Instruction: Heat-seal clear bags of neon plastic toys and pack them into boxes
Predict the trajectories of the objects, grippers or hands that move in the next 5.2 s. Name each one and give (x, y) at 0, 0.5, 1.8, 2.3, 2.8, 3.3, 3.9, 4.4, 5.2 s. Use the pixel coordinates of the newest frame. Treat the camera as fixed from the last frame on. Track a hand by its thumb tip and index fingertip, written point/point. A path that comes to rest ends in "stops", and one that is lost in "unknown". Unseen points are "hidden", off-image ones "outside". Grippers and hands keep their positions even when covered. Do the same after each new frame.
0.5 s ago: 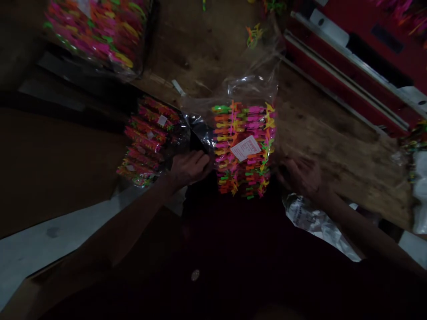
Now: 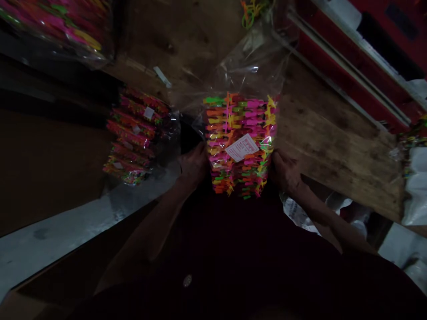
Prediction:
clear bag of neon toys: (240, 144) (244, 152) (237, 186) (317, 165) hidden hidden (335, 136) (320, 80) (340, 16)
left hand: (210, 155)/(210, 156) (211, 181)/(207, 185) (235, 221)/(224, 231) unknown
right hand: (268, 160)/(267, 160) (272, 178)/(274, 186) unknown

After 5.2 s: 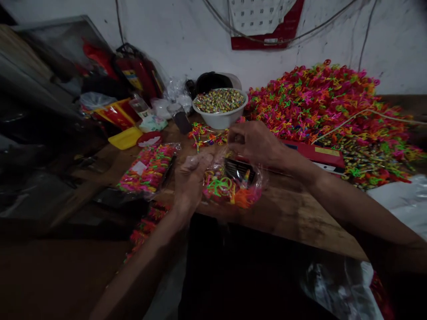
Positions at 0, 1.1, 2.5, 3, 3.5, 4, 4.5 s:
clear bag of neon toys: (230, 180) (223, 185) (277, 212) (276, 210) (275, 208) (275, 207) (275, 202)
left hand: (217, 155)/(216, 155) (200, 148)/(201, 152) (266, 158)/(264, 167) (266, 162)/(263, 164) (263, 159)/(257, 158) (258, 159)/(256, 162) (257, 157)/(255, 159)
right hand: (234, 148)/(232, 148) (257, 182)/(270, 133) (310, 161)/(303, 177) (305, 171)/(303, 181) (311, 169)/(308, 178) (310, 171)/(308, 180) (313, 170)/(315, 176)

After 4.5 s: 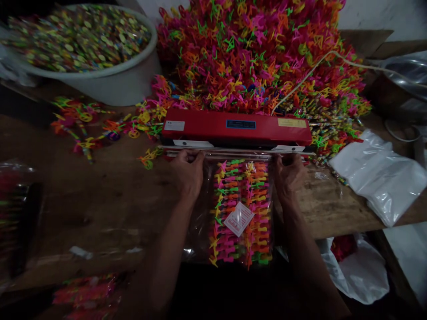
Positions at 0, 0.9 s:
left hand: (202, 152)/(199, 155) (195, 170)/(203, 154)
right hand: (279, 154)/(281, 160) (278, 175)/(277, 158)

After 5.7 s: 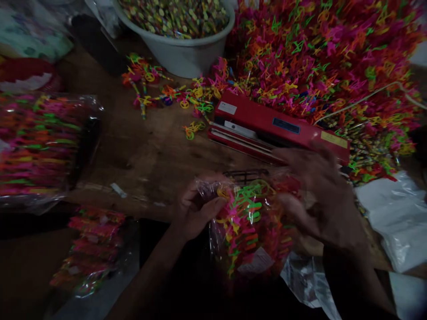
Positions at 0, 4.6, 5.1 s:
clear bag of neon toys: (252, 227) (101, 159) (101, 159)
right hand: (275, 194)/(274, 156) (107, 269)/(101, 232) unknown

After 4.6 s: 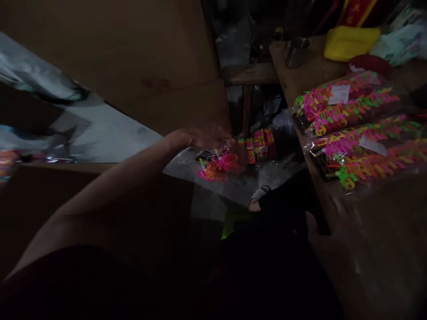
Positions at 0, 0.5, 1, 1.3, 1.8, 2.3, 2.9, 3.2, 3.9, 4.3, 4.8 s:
clear bag of neon toys: hidden (245, 311) outside hidden outside outside outside outside outside outside outside
right hand: (303, 209)/(326, 189) (275, 247)/(267, 225) unknown

